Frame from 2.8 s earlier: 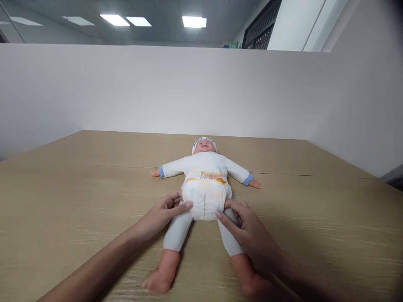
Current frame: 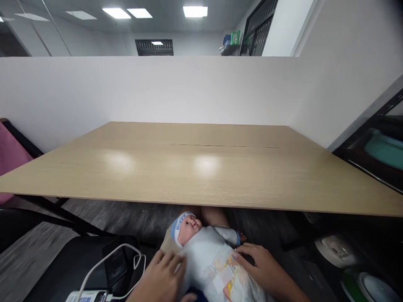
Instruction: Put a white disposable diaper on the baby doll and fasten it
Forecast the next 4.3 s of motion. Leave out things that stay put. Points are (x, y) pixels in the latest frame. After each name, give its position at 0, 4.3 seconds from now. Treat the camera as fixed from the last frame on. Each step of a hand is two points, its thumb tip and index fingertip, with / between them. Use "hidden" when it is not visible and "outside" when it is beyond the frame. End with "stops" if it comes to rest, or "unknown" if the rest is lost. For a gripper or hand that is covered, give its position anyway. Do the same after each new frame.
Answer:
left hand: (202, 291)/(203, 259) (176, 256)/(179, 218)
right hand: (233, 253)/(233, 264) (246, 246)/(235, 218)

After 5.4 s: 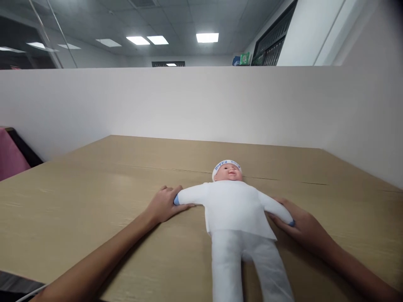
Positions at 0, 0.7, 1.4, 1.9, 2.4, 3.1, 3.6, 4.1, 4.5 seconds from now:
baby doll in white outfit: (237, 216) (226, 168) stops
left hand: (193, 206)/(181, 199) (194, 167)/(190, 160) (184, 168)/(182, 165) (181, 165)/(180, 167) (180, 165)/(178, 167) (179, 165)/(178, 168) (177, 165)/(177, 166) outside outside
right hand: (272, 215)/(267, 203) (251, 173)/(254, 167) (264, 180)/(266, 171) (268, 177)/(268, 172) (270, 178)/(269, 175) (272, 177)/(269, 175) (280, 180)/(277, 177) outside outside

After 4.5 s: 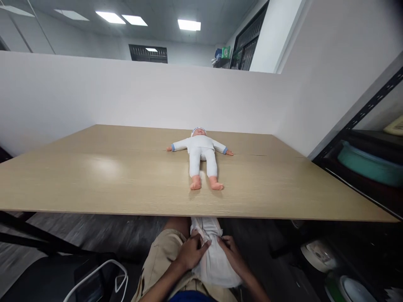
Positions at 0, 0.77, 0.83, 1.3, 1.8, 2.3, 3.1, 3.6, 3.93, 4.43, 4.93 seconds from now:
baby doll in white outfit: (201, 148) (201, 148) (201, 148) (201, 148) (201, 148) (201, 148) (193, 138) (196, 139) (198, 142) stops
white disposable diaper: (211, 254) (212, 234) (210, 230) (206, 223) (203, 209) (204, 214) (202, 186) (200, 170) stops
left hand: (212, 241)/(205, 247) (212, 270)/(208, 266) (209, 254)/(207, 253) (205, 242)/(203, 245) (184, 177)/(198, 169) (208, 176)/(214, 177) (206, 135)/(209, 129) (205, 143)/(210, 136) (199, 154)/(204, 146) (183, 170)/(193, 165) (186, 171)/(194, 162)

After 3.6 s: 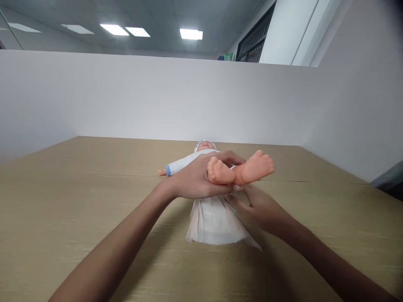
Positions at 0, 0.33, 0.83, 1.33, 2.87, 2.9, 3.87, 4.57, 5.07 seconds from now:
white disposable diaper: (216, 216) (215, 214) (215, 214) (215, 214) (212, 192) (211, 192) (213, 197) (210, 201) (210, 194)
left hand: (239, 191)/(248, 174) (225, 218)/(233, 194) (187, 230)/(208, 221) (194, 237)/(209, 214) (198, 162)/(199, 173) (199, 164)/(197, 173) (227, 176)/(227, 176) (230, 191)/(228, 178) (189, 185)/(198, 173)

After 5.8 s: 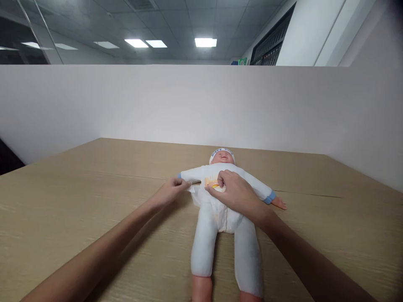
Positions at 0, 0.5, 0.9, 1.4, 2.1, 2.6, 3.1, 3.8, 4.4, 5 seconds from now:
white disposable diaper: (220, 206) (224, 205) (227, 206) stops
left hand: (195, 183)/(183, 194) (216, 174)/(211, 178) (228, 204)/(222, 212) (226, 225)/(216, 224) (223, 223)/(221, 226) (224, 225)/(219, 230) (224, 224)/(216, 212) (229, 224)/(220, 224) (221, 212)/(217, 213) (221, 189)/(220, 183)
right hand: (211, 186)/(223, 188) (219, 177)/(227, 188) (228, 183)/(227, 185) (235, 226)/(240, 234) (237, 239)/(232, 234) (237, 242)/(234, 241) (241, 229)/(242, 227) (244, 224)/(244, 225) (243, 223)/(251, 220) (254, 202)/(246, 188)

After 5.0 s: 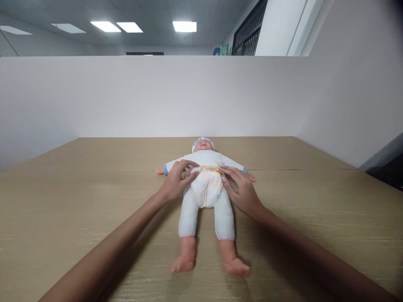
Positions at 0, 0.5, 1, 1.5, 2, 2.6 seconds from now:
baby doll in white outfit: (205, 166) (205, 166) (205, 166) (205, 167) outside outside
white disposable diaper: (206, 185) (206, 186) (206, 186) (206, 187) outside outside
left hand: (198, 173)/(198, 169) (199, 172)/(200, 167) (188, 178)/(196, 165) (185, 170)/(181, 167) outside unknown
right hand: (225, 180)/(219, 170) (222, 187)/(217, 168) (229, 183)/(223, 166) (226, 169)/(228, 171) (310, 272)/(279, 239) outside

